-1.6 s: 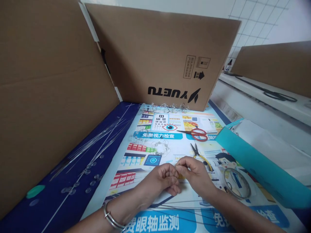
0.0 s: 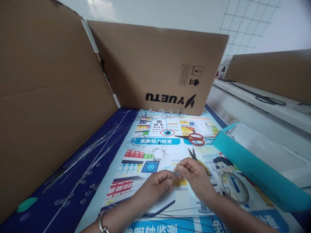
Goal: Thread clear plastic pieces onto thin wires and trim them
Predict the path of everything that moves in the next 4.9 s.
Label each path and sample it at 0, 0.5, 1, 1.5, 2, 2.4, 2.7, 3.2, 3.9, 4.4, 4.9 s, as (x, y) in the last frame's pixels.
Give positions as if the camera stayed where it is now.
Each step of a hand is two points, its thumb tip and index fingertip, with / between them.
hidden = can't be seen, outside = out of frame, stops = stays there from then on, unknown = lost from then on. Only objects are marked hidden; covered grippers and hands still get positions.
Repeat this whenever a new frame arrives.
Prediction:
thin wire sprig with clear plastic pieces: (175, 173) (177, 172) (177, 174) (175, 175) (173, 179) (171, 178) (169, 171) (166, 168) (166, 170) (168, 172) (170, 173)
left hand: (175, 180)/(177, 182) (174, 180)/(175, 184) (174, 182)/(174, 189) (174, 184)/(177, 186) (173, 185)/(177, 188) (174, 188)/(176, 192) (170, 176)/(172, 180) (168, 172)/(169, 176) (165, 167)/(167, 169) (167, 171)/(167, 171) (171, 173)/(170, 172)
right hand: (179, 167)/(179, 170) (180, 164)/(180, 167) (180, 166)/(181, 169) (178, 170)/(180, 174) (175, 174)/(176, 177) (174, 175)/(174, 177) (175, 172)/(175, 173) (171, 178)/(171, 185) (170, 182)/(170, 186) (169, 182)/(170, 188) (174, 182)/(178, 190)

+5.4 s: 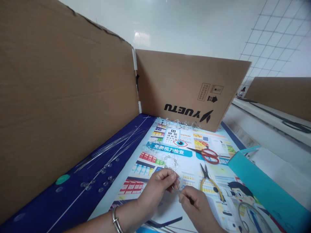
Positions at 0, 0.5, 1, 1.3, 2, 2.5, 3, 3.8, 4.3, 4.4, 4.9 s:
thin wire sprig with clear plastic pieces: (177, 184) (176, 186) (176, 184) (176, 178) (176, 180) (177, 179) (177, 170) (172, 162) (138, 124) (132, 120) (167, 148)
left hand: (177, 174)/(178, 181) (176, 173)/(178, 176) (177, 176)/(180, 180) (176, 174)/(179, 178) (176, 172)/(178, 175) (177, 173)/(178, 177) (178, 173)/(180, 177) (170, 163)/(173, 164) (133, 125)/(137, 125) (128, 122)/(133, 122) (165, 149)/(170, 153)
right hand: (183, 197)/(186, 206) (182, 195)/(185, 204) (180, 194)/(183, 206) (179, 196)/(181, 204) (181, 195)/(179, 200) (179, 195)/(178, 198) (201, 181)/(206, 180) (224, 183)/(222, 187) (214, 153)/(211, 154) (216, 153)/(213, 153) (211, 156)/(206, 149)

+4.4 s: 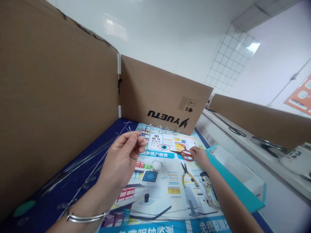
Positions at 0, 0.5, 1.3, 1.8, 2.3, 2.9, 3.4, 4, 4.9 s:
red-handled scissors: (183, 154) (182, 153) (186, 149) (177, 164) (175, 167) (178, 167) (175, 170) (175, 169) (178, 168)
thin wire sprig with clear plastic pieces: (141, 134) (162, 153) (165, 160) (168, 166) (169, 169) (164, 162) (165, 163) stops
left hand: (139, 136)/(141, 136) (161, 154)/(164, 157) (167, 161)/(167, 164) (168, 167)/(167, 172) (170, 171)/(168, 175) (164, 162)/(163, 168) (166, 163)/(164, 170) stops
right hand: (192, 152)/(190, 152) (188, 155)/(184, 150) (184, 153)/(185, 149) (171, 165)/(171, 158) (171, 167)/(170, 161) (171, 168)/(173, 159) (169, 172)/(172, 164) (169, 172)/(171, 164) (174, 164)/(174, 167)

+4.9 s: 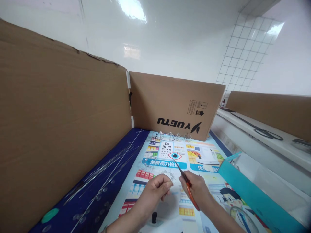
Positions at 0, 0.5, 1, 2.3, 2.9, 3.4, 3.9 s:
thin wire sprig with clear plastic pieces: (172, 181) (171, 178) (170, 179) (172, 179) (175, 188) (174, 184) (171, 180)
left hand: (172, 181)/(171, 187) (170, 178)/(170, 183) (166, 176)/(166, 178) (168, 177)/(168, 179) (172, 193)/(174, 196) (174, 185)/(172, 189) (169, 179)/(170, 183)
right hand: (182, 179)/(183, 182) (183, 178)/(185, 176) (174, 188)/(176, 181) (179, 184)/(181, 177) (183, 186)/(180, 180) (177, 183)/(179, 177) (181, 187)/(180, 182)

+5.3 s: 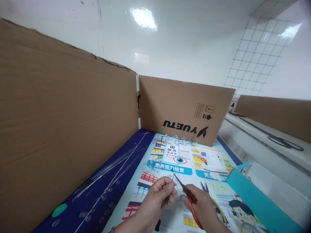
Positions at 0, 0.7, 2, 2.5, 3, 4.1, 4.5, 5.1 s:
red-handled scissors: (190, 198) (197, 191) hidden hidden (188, 200) (192, 197) (197, 192) (195, 200)
left hand: (174, 184)/(173, 187) (174, 184)/(171, 189) (173, 181)/(173, 181) (173, 182)/(173, 183) (173, 182)/(173, 183) stops
right hand: (185, 197)/(185, 196) (195, 190)/(192, 187) unknown

